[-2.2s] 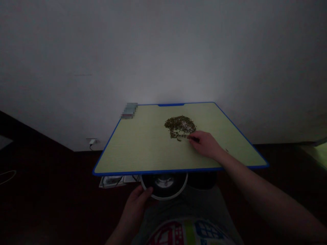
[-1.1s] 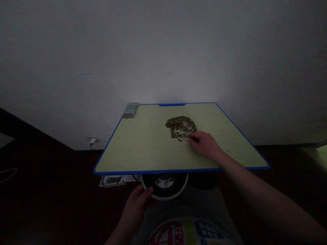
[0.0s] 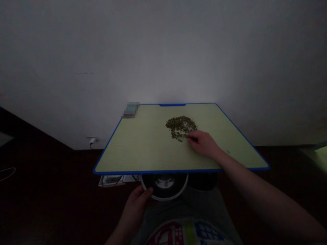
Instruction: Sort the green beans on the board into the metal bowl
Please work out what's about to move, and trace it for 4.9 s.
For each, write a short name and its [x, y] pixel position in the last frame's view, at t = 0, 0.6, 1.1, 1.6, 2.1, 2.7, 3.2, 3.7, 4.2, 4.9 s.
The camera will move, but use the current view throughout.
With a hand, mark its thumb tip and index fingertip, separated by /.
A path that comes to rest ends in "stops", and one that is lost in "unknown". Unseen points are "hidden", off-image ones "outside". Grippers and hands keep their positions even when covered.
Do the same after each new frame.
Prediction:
clear plastic scraper: [185, 137] [184, 137] [183, 136] [182, 137] [183, 137] [176, 145] [171, 157] [168, 168] [170, 154] [166, 163]
right hand: [190, 139]/[186, 140] [188, 139]/[185, 139] [187, 138]/[184, 139] [187, 139]/[184, 139] [187, 139]/[184, 140] [183, 146]/[179, 146] [179, 157]/[175, 159] [177, 168]/[172, 171] [177, 156]/[172, 158] [174, 161]/[169, 164]

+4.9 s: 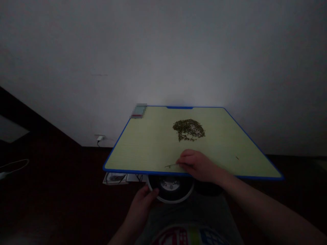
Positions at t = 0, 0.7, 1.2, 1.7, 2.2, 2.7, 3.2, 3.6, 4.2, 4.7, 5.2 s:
large metal bowl: [207, 189] [207, 189] [207, 189] [207, 189] [207, 189] [206, 188] [204, 191] [202, 196] stops
clear plastic scraper: [173, 165] [188, 162] [196, 154] [197, 153] [198, 151] [198, 151] [205, 139] [202, 139] [200, 138] [199, 138] [202, 140]
right hand: [181, 164]/[176, 166] [197, 164]/[192, 164] [205, 157]/[201, 157] [205, 157]/[201, 156] [206, 155]/[202, 155] [206, 155]/[202, 154] [213, 141]/[208, 142] [210, 140]/[204, 140] [208, 140]/[203, 140] [207, 140]/[201, 140] [209, 141]/[204, 142]

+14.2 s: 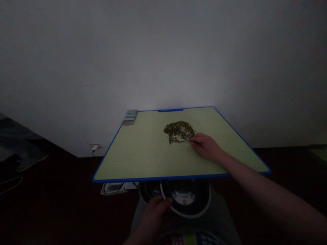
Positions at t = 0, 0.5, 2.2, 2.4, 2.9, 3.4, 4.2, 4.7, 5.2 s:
clear plastic scraper: [186, 142] [185, 141] [182, 140] [183, 141] [181, 146] [180, 156] [181, 170] [181, 173] [182, 178]
right hand: [193, 143]/[187, 143] [191, 142]/[186, 143] [189, 141]/[184, 142] [189, 142]/[185, 142] [188, 147]/[183, 148] [187, 156]/[182, 157] [188, 170]/[185, 173] [189, 172]/[187, 177] [190, 178]/[187, 183]

